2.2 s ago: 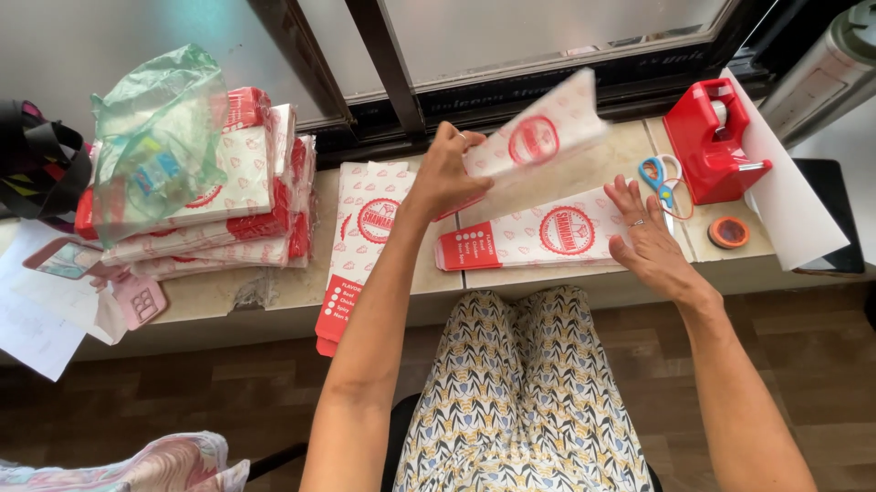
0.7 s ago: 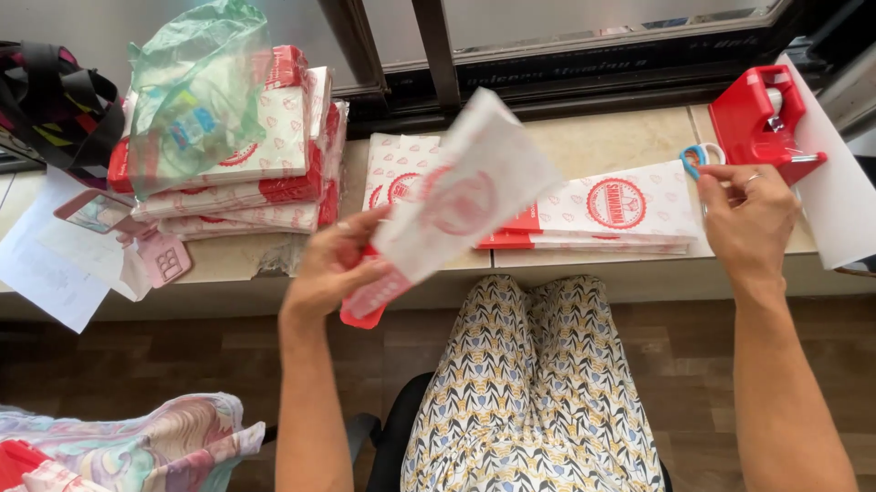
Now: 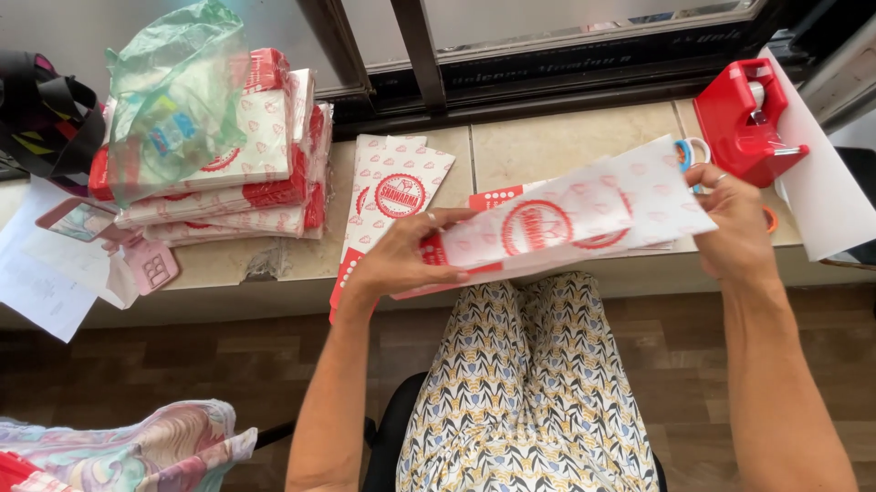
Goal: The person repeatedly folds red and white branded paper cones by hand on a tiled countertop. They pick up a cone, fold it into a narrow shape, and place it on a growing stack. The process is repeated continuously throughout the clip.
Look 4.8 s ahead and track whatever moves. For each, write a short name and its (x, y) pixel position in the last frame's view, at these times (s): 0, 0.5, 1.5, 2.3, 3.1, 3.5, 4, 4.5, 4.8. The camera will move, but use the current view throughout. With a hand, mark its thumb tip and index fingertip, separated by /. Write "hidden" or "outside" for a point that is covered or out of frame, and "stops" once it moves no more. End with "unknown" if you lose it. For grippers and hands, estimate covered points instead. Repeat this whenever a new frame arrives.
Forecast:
stack of red and white paper cones: (602, 246) (602, 246) (588, 195) (572, 201) (570, 205) (577, 204) stops
nested red and white paper cones: (520, 235) (394, 188) (581, 188) hidden hidden hidden hidden hidden hidden
red and white paper cone: (637, 198) (584, 198) hidden hidden hidden hidden hidden hidden hidden
left hand: (462, 276)/(469, 215) (340, 257)/(333, 189) (526, 235)/(536, 178) (511, 249)/(529, 203) (527, 242)/(528, 208) (526, 239)/(532, 210) (523, 233)/(525, 211) (528, 243)/(523, 207) (536, 242)/(525, 206)
right hand: (657, 199)/(673, 191) (696, 186)/(689, 185) (667, 212)/(675, 197) (549, 262)/(550, 241) (543, 267)/(547, 235) stops

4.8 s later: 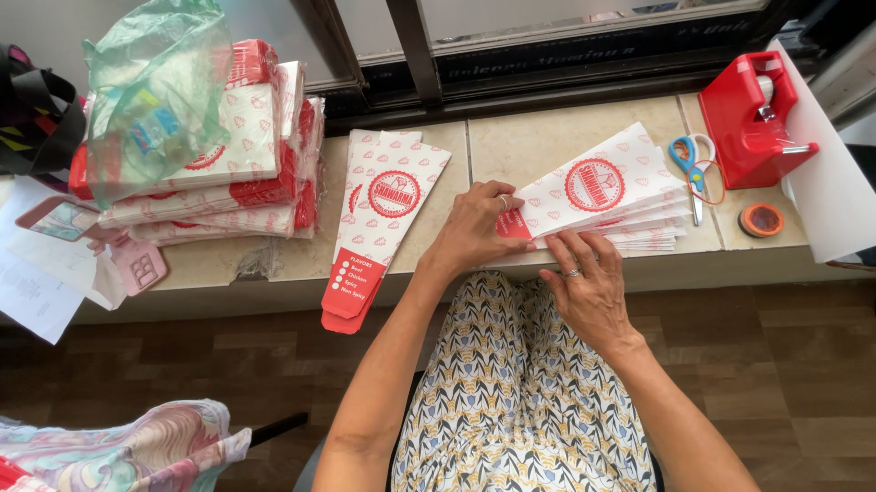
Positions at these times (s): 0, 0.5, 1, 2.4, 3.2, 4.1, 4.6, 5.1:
left hand: (532, 243)/(522, 205) (525, 240)/(522, 210) (522, 224)/(520, 212) (518, 215)/(521, 207) (521, 219)/(518, 218) (502, 238)/(493, 206) (504, 236)/(487, 203) (473, 222)/(473, 196)
right hand: (539, 270)/(547, 236) (541, 268)/(547, 237) (540, 270)/(549, 235) (536, 270)/(544, 229) (537, 269)/(544, 228) (536, 271)/(543, 233) (636, 239)/(649, 220) (633, 239)/(644, 226)

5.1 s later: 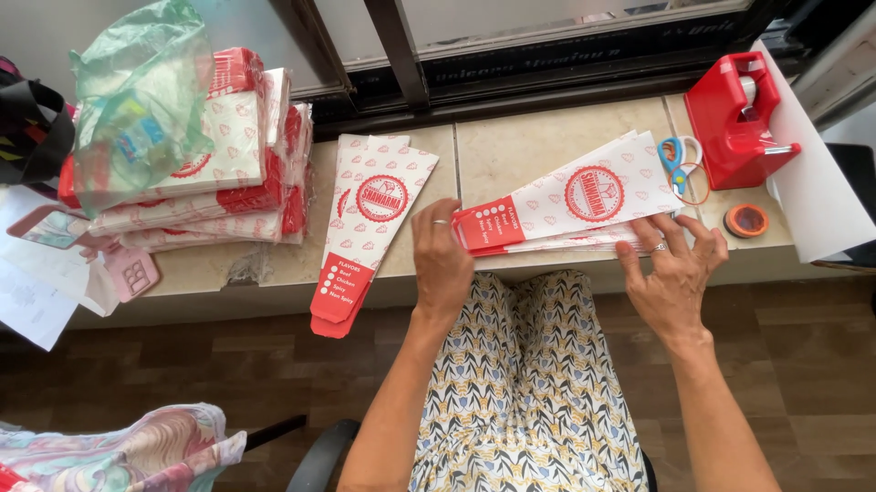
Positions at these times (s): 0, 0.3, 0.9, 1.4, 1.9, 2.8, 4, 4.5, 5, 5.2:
stack of red and white paper cones: (569, 208) (564, 211) (558, 216) (553, 215) (553, 215) (558, 228) (547, 148) (549, 220) (536, 209) (537, 207)
left hand: (462, 224)/(461, 199) (533, 263)/(523, 186) (515, 246)/(524, 177) (532, 226)/(529, 188) (517, 233)/(516, 192) (449, 247)/(441, 218) (524, 182)/(514, 150) (548, 283)/(544, 286) (477, 236)/(493, 168) (476, 230)/(494, 170)
right hand: (621, 239)/(632, 226) (620, 235)/(637, 229) (616, 254)/(562, 175) (548, 220)/(538, 182) (572, 227)/(577, 178) (611, 214)/(585, 194) (538, 194)/(561, 164) (567, 197)/(547, 190) (574, 245)/(537, 162) (577, 233)/(543, 166)

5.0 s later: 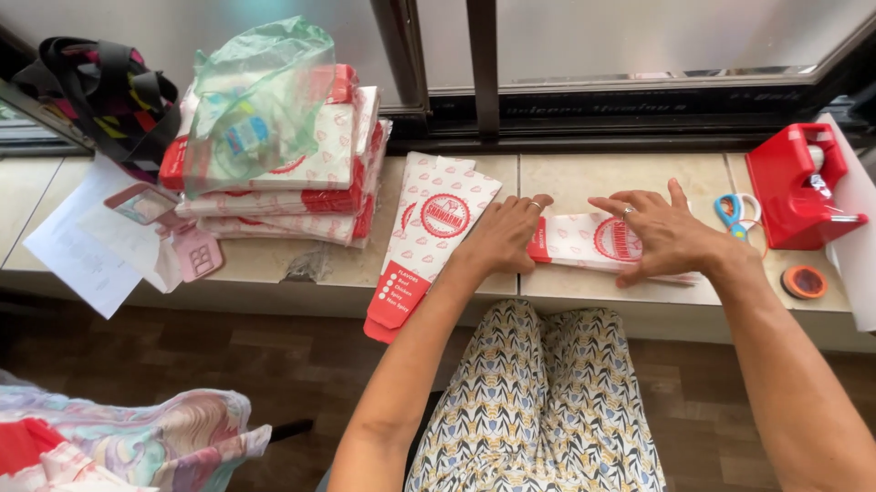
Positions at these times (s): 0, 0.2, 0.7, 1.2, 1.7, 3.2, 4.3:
nested red and white paper cones: (430, 242) (430, 242) (430, 242) (430, 242) (433, 237) (552, 300) (462, 287)
left hand: (525, 261)/(549, 198) (525, 255)/(549, 200) (562, 250)/(567, 213) (567, 257)/(559, 205) (470, 245)/(452, 222) (518, 333)/(514, 284) (446, 344)/(426, 289)
right hand: (619, 281)/(591, 197) (623, 270)/(596, 202) (574, 250)/(576, 213) (624, 265)/(653, 204) (660, 265)/(697, 189) (647, 275)/(650, 254) (687, 235)/(685, 227)

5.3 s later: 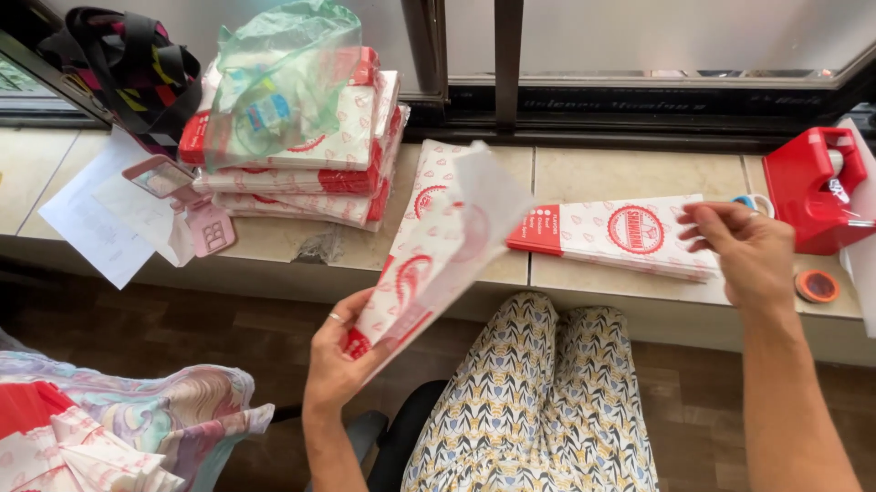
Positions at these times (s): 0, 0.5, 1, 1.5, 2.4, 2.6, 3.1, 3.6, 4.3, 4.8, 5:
nested red and white paper cones: (424, 267) (492, 308) (410, 279) (546, 300) (531, 305) (546, 303) (438, 288) (512, 304) (444, 296) (494, 297) (534, 305)
red and white paper cone: hidden (610, 254) (607, 225) (607, 225) hidden hidden hidden hidden hidden hidden hidden
red and white paper cone: hidden hidden hidden hidden hidden hidden (625, 233) (605, 229) hidden hidden hidden
left hand: (396, 342)/(376, 295) (458, 353)/(449, 297) (390, 338)/(369, 288) (504, 353)/(495, 289) (486, 351)/(473, 294) (505, 356)/(494, 293) (418, 341)/(397, 292) (475, 352)/(462, 298) (420, 347)/(400, 298) (459, 352)/(442, 297) (495, 353)/(481, 294)
right hand: (698, 207)/(690, 209) (650, 245)/(645, 229) (730, 219)/(731, 216) (636, 272)/(633, 257) (638, 271)/(635, 249) (628, 278)/(627, 261) (722, 234)/(720, 216) (642, 272)/(639, 252) (713, 226)/(722, 215) (683, 242)/(681, 230) (615, 283)/(613, 268)

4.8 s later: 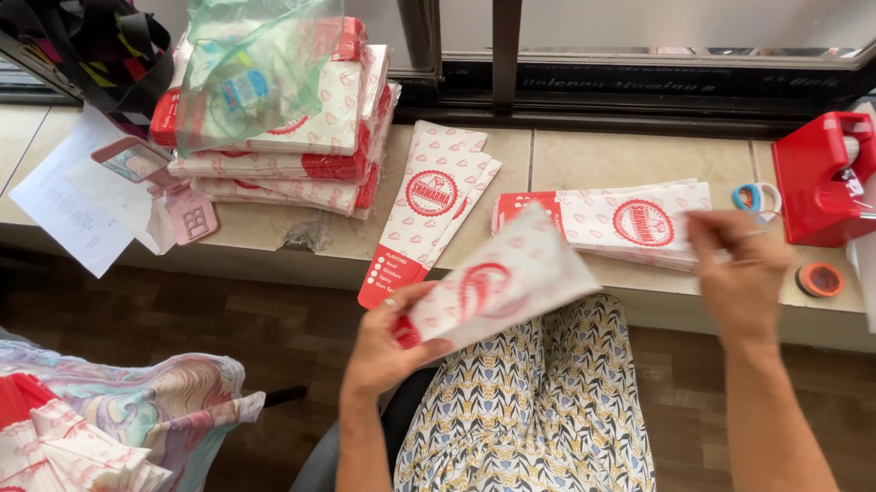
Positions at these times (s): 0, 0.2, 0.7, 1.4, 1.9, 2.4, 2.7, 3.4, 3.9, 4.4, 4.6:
stack of red and white paper cones: (605, 230) (605, 230) (605, 230) (605, 230) (605, 230) (605, 230) (641, 209) (618, 214) (614, 219) stops
nested red and white paper cones: (486, 290) (527, 298) (428, 287) (527, 303) (379, 260) (640, 169) (614, 209) hidden hidden hidden hidden
red and white paper cone: hidden hidden hidden hidden (661, 189) (619, 230) hidden hidden hidden hidden hidden
left hand: (450, 347)/(432, 289) (487, 348)/(473, 287) (400, 340)/(382, 292) (483, 354)/(471, 292) (367, 330)/(334, 273) (575, 223)/(574, 153) (594, 268)/(584, 182) (554, 236)/(582, 173) (596, 240)/(584, 183) (585, 236)/(583, 188) (588, 240)/(583, 188)
right hand: (683, 232)/(682, 219) (612, 275)/(611, 259) (709, 206)/(721, 201) (614, 277)/(613, 265) (752, 205)/(762, 192) (713, 220)/(715, 217) (757, 197)/(750, 187) (648, 262)/(617, 182) (647, 259)/(622, 184) (583, 234)/(587, 199) (593, 236)/(593, 200)

